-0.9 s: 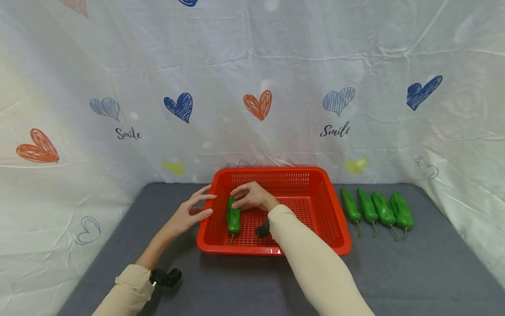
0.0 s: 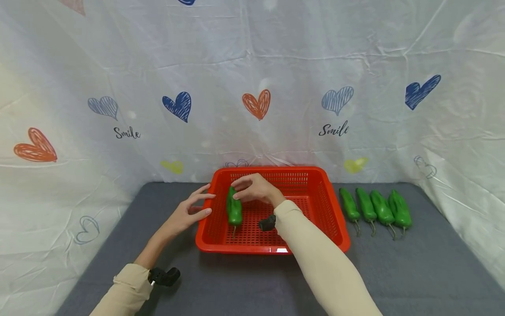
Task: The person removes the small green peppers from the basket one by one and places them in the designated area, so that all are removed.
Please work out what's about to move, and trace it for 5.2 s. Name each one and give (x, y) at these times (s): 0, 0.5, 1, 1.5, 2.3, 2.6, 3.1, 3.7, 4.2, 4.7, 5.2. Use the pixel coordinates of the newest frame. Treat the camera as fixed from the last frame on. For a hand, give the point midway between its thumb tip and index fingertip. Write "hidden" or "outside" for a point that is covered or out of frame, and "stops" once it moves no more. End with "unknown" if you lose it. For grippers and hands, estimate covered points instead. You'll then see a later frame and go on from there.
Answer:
green pepper: (234, 209) (239, 201) (241, 194) (243, 185) (263, 179) (272, 179) (291, 181) (319, 179) (343, 178) (368, 186) (398, 192)
right hand: (230, 192) (236, 185) (239, 177) (241, 166) (259, 158) (269, 158) (289, 160) (318, 159) (343, 159) (369, 166) (400, 175)

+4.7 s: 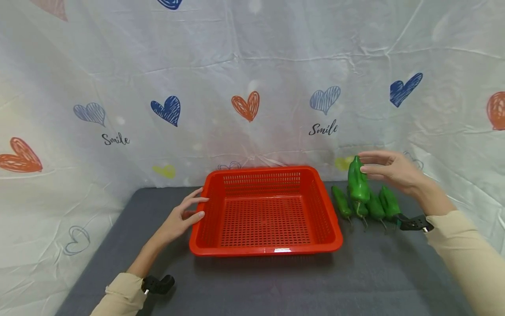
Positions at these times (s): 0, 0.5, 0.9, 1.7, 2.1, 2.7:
green pepper: (358, 183) (387, 188) (402, 193) (408, 201) (409, 203) (409, 205)
right hand: (359, 163) (389, 171) (402, 177) (404, 184) (405, 187) (406, 189)

